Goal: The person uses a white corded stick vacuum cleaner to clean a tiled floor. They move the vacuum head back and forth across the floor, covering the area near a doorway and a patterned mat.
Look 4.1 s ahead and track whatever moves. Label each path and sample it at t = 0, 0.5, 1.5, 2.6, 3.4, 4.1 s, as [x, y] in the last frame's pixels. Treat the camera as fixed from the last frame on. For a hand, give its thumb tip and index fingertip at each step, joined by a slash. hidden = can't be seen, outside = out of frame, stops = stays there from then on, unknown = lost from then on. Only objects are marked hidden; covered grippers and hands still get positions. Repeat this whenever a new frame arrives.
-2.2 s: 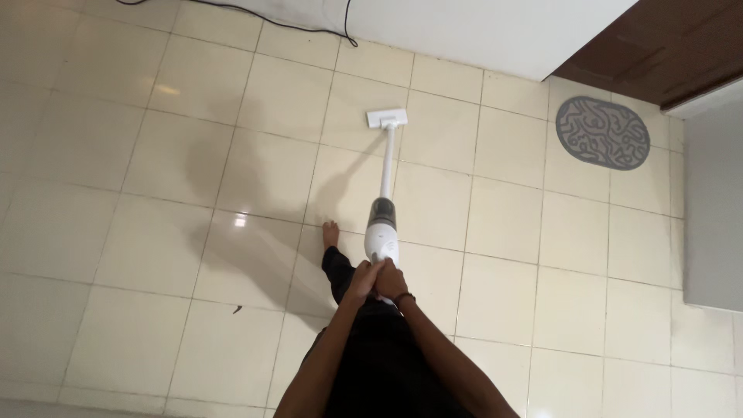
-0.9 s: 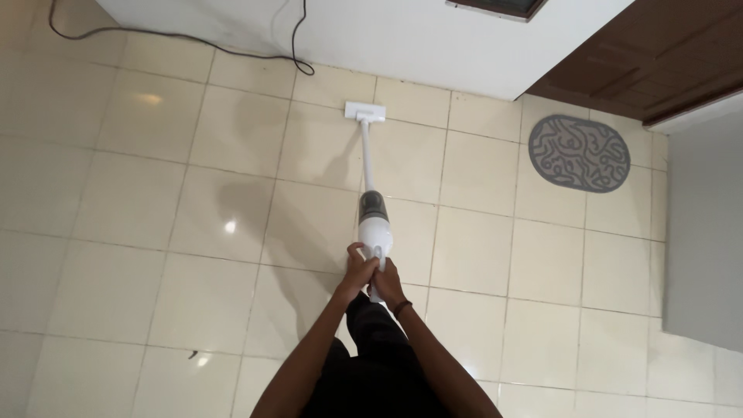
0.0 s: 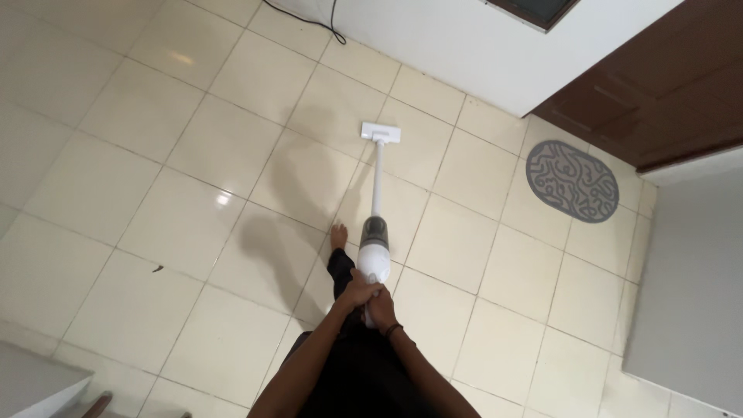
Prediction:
white stick vacuum cleaner: [375, 230] [382, 223] [391, 184] [400, 238] [403, 176] [402, 156]
left hand: [384, 282]/[350, 267] [392, 279]/[368, 258] [397, 233]/[370, 218] [410, 285]/[380, 273] [418, 227]/[390, 211] [414, 205]/[390, 195]
right hand: [367, 289]/[365, 290] [377, 282]/[373, 284] [385, 246]/[391, 244] [391, 295]/[396, 295] [398, 237]/[396, 234] [400, 213]/[403, 214]

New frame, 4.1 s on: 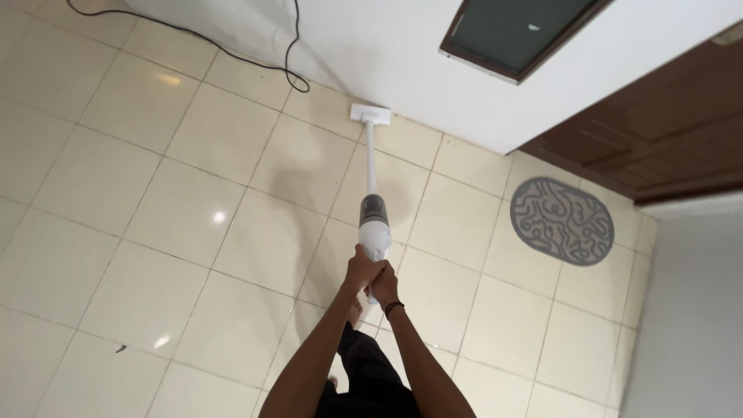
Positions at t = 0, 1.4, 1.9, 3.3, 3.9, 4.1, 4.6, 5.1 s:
white stick vacuum cleaner: [373, 209] [368, 275] [398, 234] [393, 293] [407, 275] [423, 253] [449, 201] [444, 212]
left hand: [384, 262]/[360, 250] [367, 334]/[347, 300] [398, 287]/[378, 273] [392, 348]/[370, 330] [408, 333]/[387, 306] [425, 309]/[403, 287] [448, 247]/[427, 236] [441, 252]/[422, 246]
right hand: [369, 272]/[373, 271] [359, 324]/[344, 326] [387, 288]/[384, 293] [377, 352]/[373, 349] [391, 333]/[384, 336] [410, 309]/[403, 311] [438, 248]/[431, 251] [431, 262]/[432, 265]

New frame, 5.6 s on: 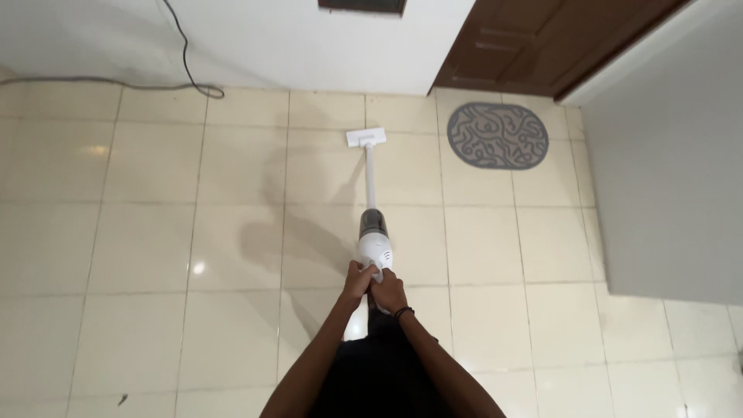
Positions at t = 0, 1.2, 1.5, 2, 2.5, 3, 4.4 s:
white stick vacuum cleaner: [373, 222] [387, 221] [406, 180] [403, 170] [405, 203] [401, 242] [429, 158]
left hand: [376, 268]/[365, 265] [396, 270]/[393, 281] [418, 224]/[418, 233] [414, 212]/[413, 220] [416, 240]/[418, 250] [414, 288]/[416, 290] [437, 197]/[440, 208]
right hand: [370, 277]/[377, 277] [385, 274]/[388, 274] [409, 228]/[410, 233] [407, 217]/[405, 222] [407, 267]/[417, 250] [403, 302]/[404, 299] [438, 201]/[434, 204]

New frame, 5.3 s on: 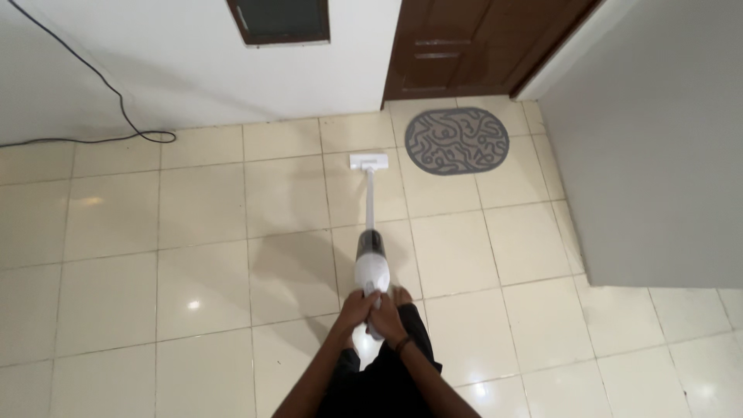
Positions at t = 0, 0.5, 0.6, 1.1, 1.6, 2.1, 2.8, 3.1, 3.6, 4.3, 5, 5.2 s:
white stick vacuum cleaner: [370, 243] [377, 203] [381, 195] [385, 209] [395, 260] [385, 281] [400, 223] [397, 201] [401, 198] [399, 249] [428, 305] [450, 305]
left hand: [378, 292]/[376, 302] [387, 245]/[384, 259] [391, 238]/[389, 252] [399, 254]/[401, 260] [408, 312]/[410, 317] [403, 334]/[382, 313] [417, 268]/[396, 266] [413, 252]/[396, 252] [416, 246]/[400, 247] [416, 295]/[413, 307] [452, 343]/[455, 347] [473, 345]/[475, 348]
right hand: [369, 303]/[369, 297] [379, 254]/[379, 256] [383, 247]/[383, 248] [391, 267]/[395, 262] [396, 326]/[400, 321] [389, 346]/[392, 339] [400, 279]/[399, 279] [397, 251]/[395, 250] [398, 249]/[393, 250] [399, 315]/[411, 300] [437, 365]/[443, 351] [463, 368]/[467, 353]

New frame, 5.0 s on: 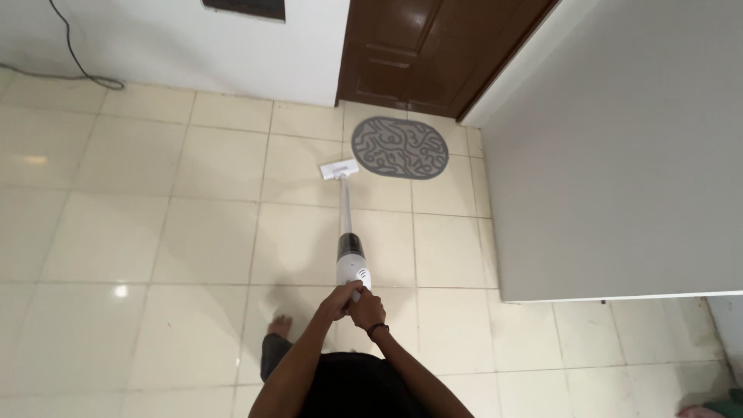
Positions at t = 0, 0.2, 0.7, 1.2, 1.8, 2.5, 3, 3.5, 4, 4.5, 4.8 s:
white stick vacuum cleaner: [349, 245] [370, 248] [361, 234] [371, 232] [358, 194] [338, 209] [340, 257] [324, 235] [321, 207] [324, 241] [326, 278]
left hand: [365, 279]/[368, 287] [384, 285]/[387, 292] [376, 268]/[382, 274] [394, 281]/[395, 286] [378, 235]/[379, 244] [354, 261]/[339, 244] [369, 317]/[353, 310] [336, 284]/[324, 275] [334, 257]/[323, 245] [333, 299]/[315, 288] [343, 338]/[336, 339]
right hand: [349, 299]/[358, 291] [371, 304]/[379, 295] [369, 288]/[373, 279] [381, 288]/[388, 281] [369, 241]/[372, 239] [340, 268]/[345, 263] [358, 322]/[359, 319] [330, 289]/[329, 291] [321, 259]/[321, 260] [325, 291]/[322, 300] [334, 343]/[331, 343]

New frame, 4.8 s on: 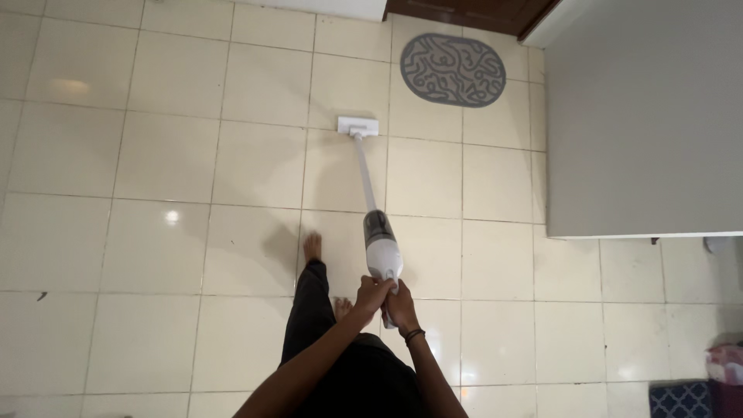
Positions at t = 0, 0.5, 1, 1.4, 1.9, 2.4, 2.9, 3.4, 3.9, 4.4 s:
white stick vacuum cleaner: [377, 225] [360, 222] [338, 171] [320, 150] [332, 186] [334, 208] [296, 167] [265, 190] [244, 200] [250, 168]
left hand: [392, 283]/[383, 284] [371, 275]/[376, 282] [348, 228]/[350, 233] [326, 201]/[327, 216] [357, 235]/[348, 250] [357, 260]/[362, 269] [321, 215]/[322, 221] [283, 236]/[279, 238] [263, 256]/[265, 263] [263, 222]/[269, 223]
right hand: [387, 286]/[383, 287] [364, 283]/[371, 279] [347, 231]/[347, 228] [317, 200]/[314, 205] [348, 230]/[336, 242] [348, 268]/[344, 270] [305, 216]/[304, 224] [269, 238]/[262, 238] [245, 251]/[243, 261] [246, 221]/[259, 224]

